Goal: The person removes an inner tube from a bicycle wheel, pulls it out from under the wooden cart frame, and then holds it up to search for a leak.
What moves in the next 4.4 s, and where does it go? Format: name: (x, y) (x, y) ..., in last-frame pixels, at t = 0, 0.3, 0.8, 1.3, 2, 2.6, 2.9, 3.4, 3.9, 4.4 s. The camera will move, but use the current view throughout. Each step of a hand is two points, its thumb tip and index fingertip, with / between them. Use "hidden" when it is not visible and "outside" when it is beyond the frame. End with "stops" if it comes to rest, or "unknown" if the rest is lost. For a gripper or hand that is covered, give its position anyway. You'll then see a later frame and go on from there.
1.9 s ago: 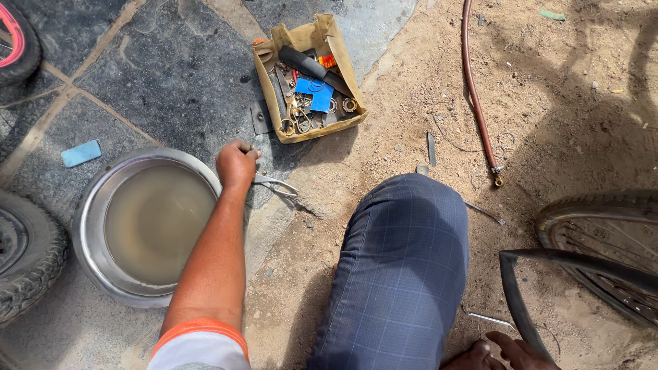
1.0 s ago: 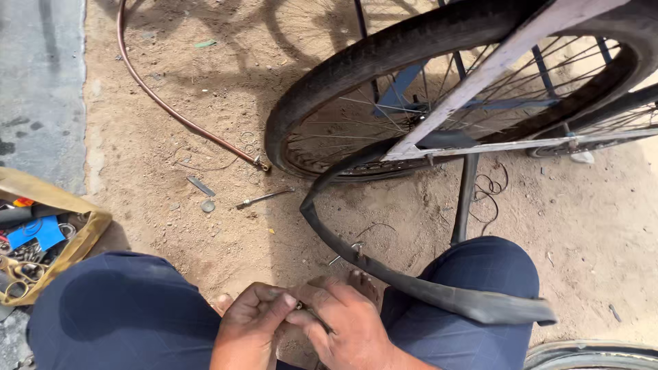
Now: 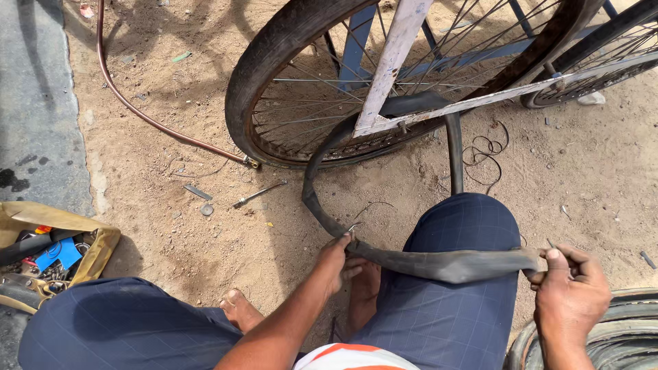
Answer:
black rubber inner tube: (396, 261) (385, 236) (182, 230) (200, 238) (203, 254) (210, 268) (219, 271) (198, 276) (199, 267) (197, 268)
small metal valve pin: (550, 244) (552, 175) (328, 252) (293, 256) (291, 261) (309, 269) (317, 273) (330, 279) (322, 278) (320, 276)
left hand: (342, 233)/(354, 243) (244, 197)/(247, 187) (223, 297)/(230, 280) (273, 252)/(270, 247) (276, 256)/(273, 247) (302, 280)/(283, 228) (321, 298)/(309, 241) (298, 287)/(270, 230) (285, 281)/(264, 229) (285, 278)/(265, 227)
right hand: (553, 252)/(555, 250) (554, 181)/(557, 180) (335, 256)/(333, 251) (299, 258)/(302, 250) (298, 263)/(298, 256) (311, 278)/(311, 270) (330, 293)/(329, 290) (340, 279)/(331, 268) (328, 281)/(324, 269) (326, 282)/(324, 270)

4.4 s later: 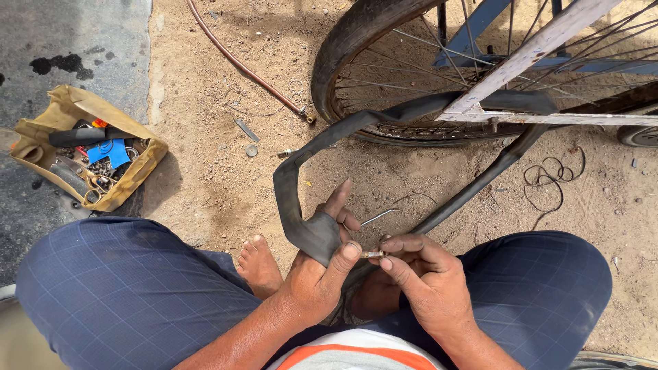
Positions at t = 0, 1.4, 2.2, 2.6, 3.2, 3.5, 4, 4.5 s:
black rubber inner tube: (290, 211) (294, 213) (271, 255) (277, 281) (288, 272) (278, 273) (276, 260) (266, 258)
small metal valve pin: (378, 254) hidden outside outside outside outside outside outside
left hand: (358, 246)/(343, 188) (349, 257)/(352, 210) outside outside (205, 365)/(215, 364) outside/(209, 353) (191, 369)/(217, 355) (161, 335)/(220, 317)
right hand: (384, 262)/(384, 249) (358, 263)/(355, 252) (322, 187)/(294, 191) (367, 198)/(338, 214) (383, 193)/(353, 204) (371, 197)/(341, 207) (347, 181)/(331, 192) (332, 188)/(320, 183)

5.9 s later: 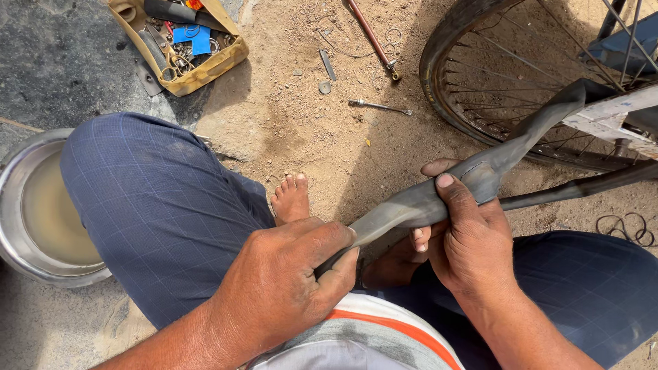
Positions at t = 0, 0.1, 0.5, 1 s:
black rubber inner tube: (403, 209) (403, 209) (409, 216) (412, 220)
left hand: (354, 260)/(349, 250) (352, 261)/(350, 253) (349, 270)/(345, 264) (348, 261)/(344, 261)

